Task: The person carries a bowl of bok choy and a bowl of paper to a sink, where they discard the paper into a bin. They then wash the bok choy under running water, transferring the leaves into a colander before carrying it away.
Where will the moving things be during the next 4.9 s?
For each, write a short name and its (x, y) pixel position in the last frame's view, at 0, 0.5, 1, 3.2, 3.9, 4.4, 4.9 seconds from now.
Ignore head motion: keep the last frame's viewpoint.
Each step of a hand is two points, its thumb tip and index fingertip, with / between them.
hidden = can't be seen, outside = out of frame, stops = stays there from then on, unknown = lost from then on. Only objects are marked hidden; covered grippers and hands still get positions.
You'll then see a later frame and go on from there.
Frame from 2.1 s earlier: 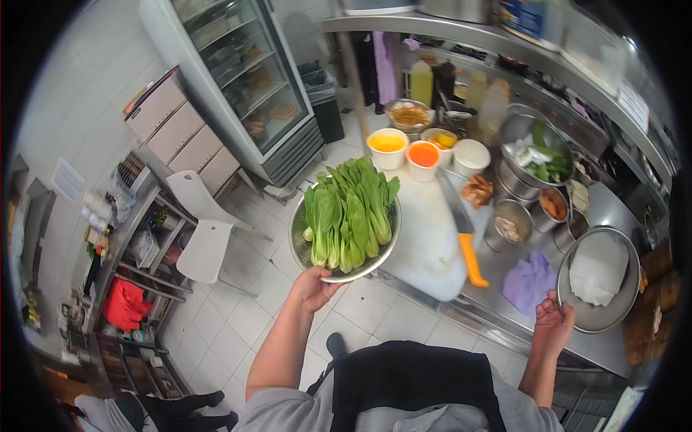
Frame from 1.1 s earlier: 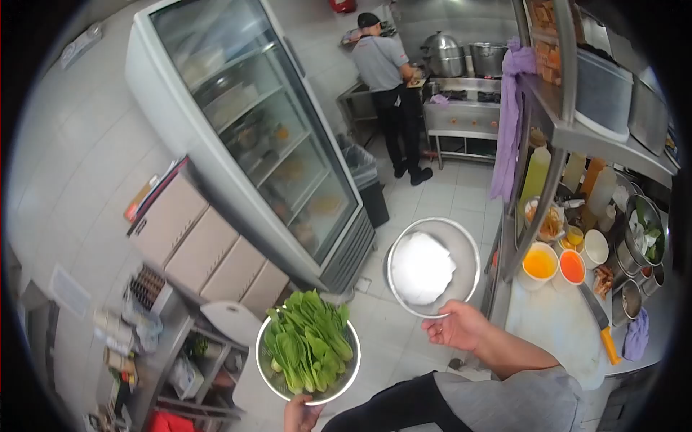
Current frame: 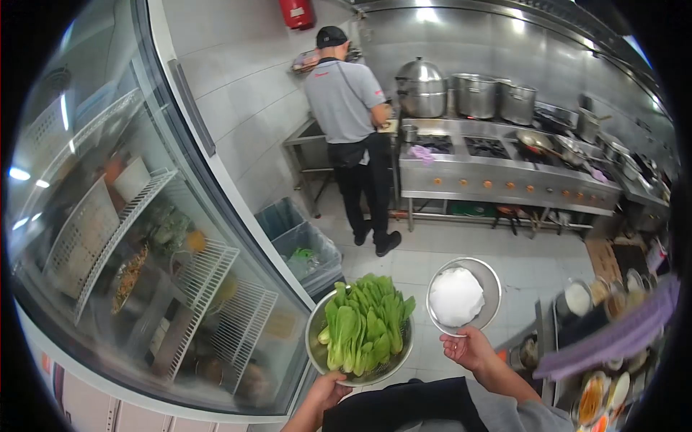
steel colander: (359, 335) (321, 236) (286, 212) (246, 175) (273, 125) (294, 123) (307, 125)
steel bowl lined with white paper: (464, 296) (419, 233) (376, 209) (282, 198) (309, 130) (326, 113) (350, 89)
pile of bok choy: (364, 323) (321, 219) (282, 202) (243, 185) (273, 131) (296, 120) (306, 117)
left hand: (344, 373)/(351, 365) (319, 263)/(321, 259) (294, 229)/(294, 228) (248, 172)/(251, 175) (262, 128)/(265, 125) (285, 126)/(289, 128) (297, 130)/(302, 132)
right hand: (460, 329)/(445, 330) (423, 247)/(414, 252) (384, 210)/(378, 219) (290, 185)/(291, 188) (314, 125)/(315, 126) (330, 107)/(332, 110) (355, 90)/(353, 92)

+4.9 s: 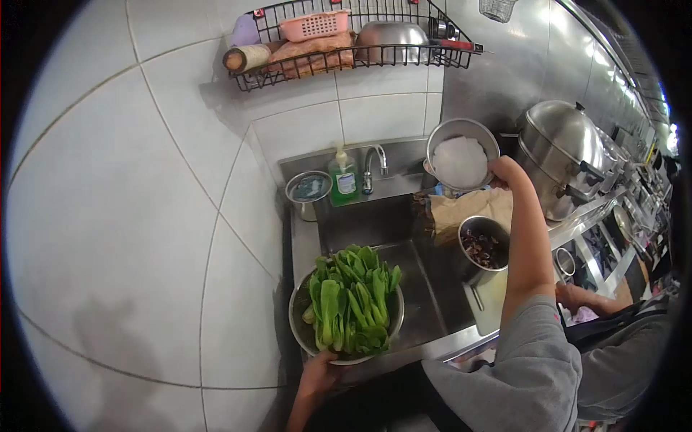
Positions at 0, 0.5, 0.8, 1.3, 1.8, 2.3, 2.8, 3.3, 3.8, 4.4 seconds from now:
steel colander: (346, 311) (370, 273) (373, 268) (371, 269) (360, 258) (358, 251) (375, 233) (365, 244) (353, 256) (370, 242)
steel bowl lined with white paper: (462, 157) (476, 183) stops
pile of bok choy: (351, 299) (374, 265) (377, 261) (372, 261) (361, 252) (368, 269) (374, 285) stops
chrome faucet: (374, 165) (374, 165) (374, 165) (352, 167) (358, 167) stops
left hand: (333, 352)/(340, 341) (355, 306)/(359, 303) (366, 297)/(370, 294) (373, 294)/(372, 290) (367, 283)/(366, 280) (349, 273)/(338, 252) (362, 248)/(356, 235) (347, 246)/(337, 239) (345, 260)/(338, 236) (347, 265)/(364, 245)
right hand: (491, 168)/(490, 177) (491, 178)/(504, 186) (441, 132)/(445, 128) (342, 147)/(356, 140) (346, 209)/(340, 200) (374, 239)/(366, 239) (386, 227)/(380, 229) (349, 238)/(346, 234) (344, 235)/(339, 240) (381, 316)/(382, 313)

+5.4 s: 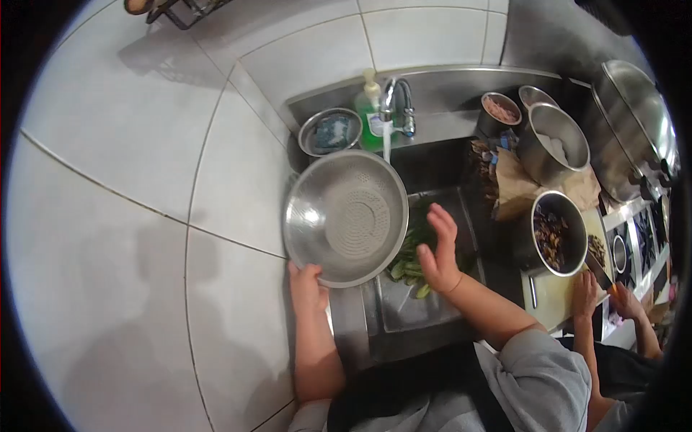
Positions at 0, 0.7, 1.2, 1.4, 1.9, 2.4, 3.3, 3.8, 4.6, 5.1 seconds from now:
steel colander: (346, 219) (341, 228) (413, 205) (439, 261) (436, 202) (470, 92) (466, 113) (469, 89) (504, 111) (500, 112)
steel bowl lined with white paper: (554, 143) (554, 143) (554, 143) (554, 143) (554, 143) (554, 143) (554, 143) (565, 139) (566, 151) (573, 157)
left hand: (317, 266)/(304, 247) (338, 266)/(332, 258) (373, 242)/(376, 238) (397, 260)/(394, 245) (366, 251)/(356, 227) (415, 273)/(419, 258) (440, 141)/(447, 139) (458, 120)/(461, 113) (482, 123)/(475, 121) (463, 153)/(452, 142)
right hand: (416, 245)/(427, 212) (393, 241)/(394, 213) (445, 222)/(444, 213) (460, 239)/(450, 238) (460, 232)/(453, 228) (465, 129)/(459, 125) (476, 151)/(465, 154) (557, 151)/(554, 147) (559, 144)/(572, 125) (470, 153)/(476, 130)

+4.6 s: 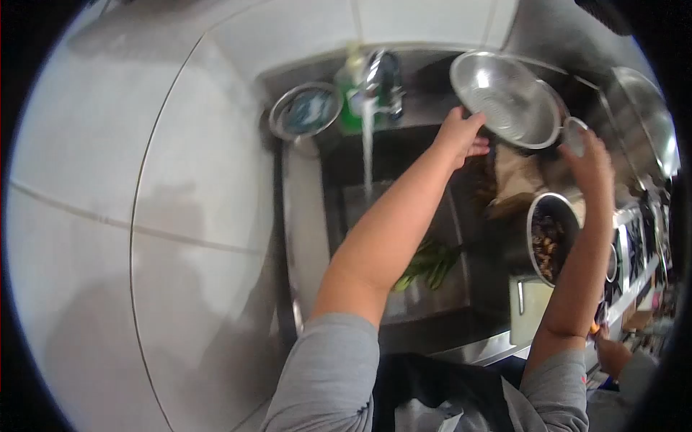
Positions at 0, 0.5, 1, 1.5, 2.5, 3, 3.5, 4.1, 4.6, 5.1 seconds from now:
small bunch of bok choy: hidden hidden hidden hidden hidden (380, 190) (385, 194) (379, 182) (362, 182) (377, 199)
left hand: (482, 110)/(473, 107) (457, 142)/(444, 128) (378, 180)/(384, 176) (372, 191)/(366, 192) (371, 193)/(368, 191) (367, 188)/(372, 188) (378, 192)/(377, 192) (366, 191)/(360, 185) (364, 187)/(356, 182) (376, 192)/(372, 195)
right hand: (567, 144)/(582, 127) (466, 143)/(475, 117) (418, 271)/(424, 249) (374, 238)/(374, 228) (374, 254)/(370, 247) (380, 193)/(380, 175) (377, 194)/(370, 192) (380, 189)/(374, 183) (377, 185)/(366, 189) (379, 210)/(382, 204)

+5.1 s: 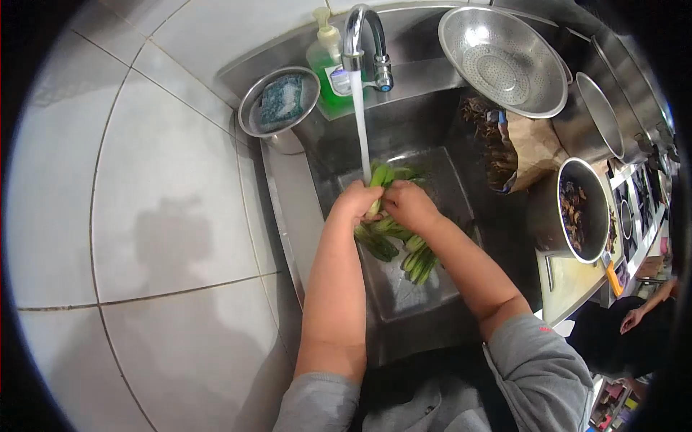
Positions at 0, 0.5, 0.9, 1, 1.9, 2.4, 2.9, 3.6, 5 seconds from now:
small bunch of bok choy: (379, 188) (362, 187) (371, 191) (365, 178) (364, 178) (359, 170) (359, 177) hidden (497, 54)
left hand: (377, 180)/(372, 184) (366, 191)/(357, 188) (367, 194)/(355, 191) (366, 191)/(355, 188) (367, 185)/(349, 177) (359, 184)/(340, 174) (353, 166)/(357, 173) (375, 177)/(378, 175) (377, 183)/(375, 178)
right hand: (384, 200)/(385, 193) (356, 244)/(349, 228) (370, 224)/(370, 204) (377, 199)/(378, 181) (381, 198)/(375, 197) (360, 183)/(360, 178) (358, 168)/(347, 174) (456, 238)/(456, 228) (481, 40)/(515, 41)

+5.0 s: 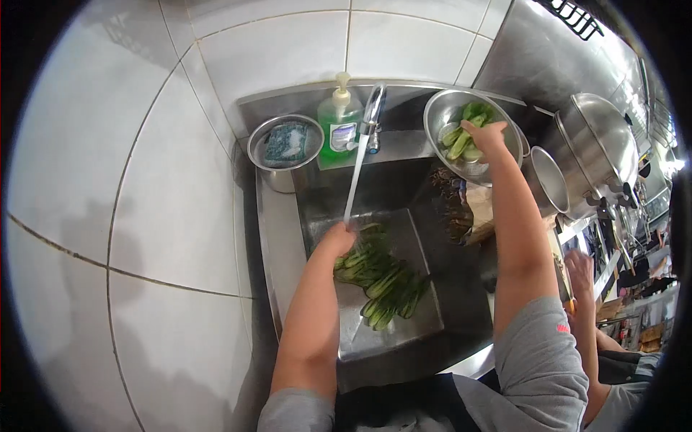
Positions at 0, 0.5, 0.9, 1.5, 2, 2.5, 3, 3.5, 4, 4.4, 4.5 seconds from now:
steel colander: (474, 136) (474, 136) (474, 136) (440, 142) (414, 263) (349, 334) (321, 346) (327, 362) (391, 368) stops
small bunch of bok choy: (468, 132) (459, 136) (451, 139) (429, 140) (406, 254) (335, 323) (308, 340) (329, 351) (376, 358) stops
single bok choy head: hidden hidden hidden hidden hidden (354, 211) (350, 219) (357, 223) (356, 236) (368, 219) (371, 212)
left hand: (353, 231)/(350, 227) (347, 219)/(352, 210) (358, 218)/(355, 198) (424, 168)/(411, 152) (354, 295)/(352, 267) (301, 374)/(288, 347) (285, 397)/(266, 371) (288, 407)/(266, 384) (312, 367)/(298, 331) (343, 230)/(339, 220) (352, 233)/(347, 225)
right hand: (458, 121)/(485, 122) (432, 136)/(445, 120) (375, 290)/(373, 283) (379, 283)/(372, 268) (411, 248)/(404, 238) (365, 218)/(352, 217) (337, 217)/(331, 220) (348, 229)/(345, 227) (341, 237)/(346, 235) (354, 217)/(348, 216) (363, 213)/(353, 214)

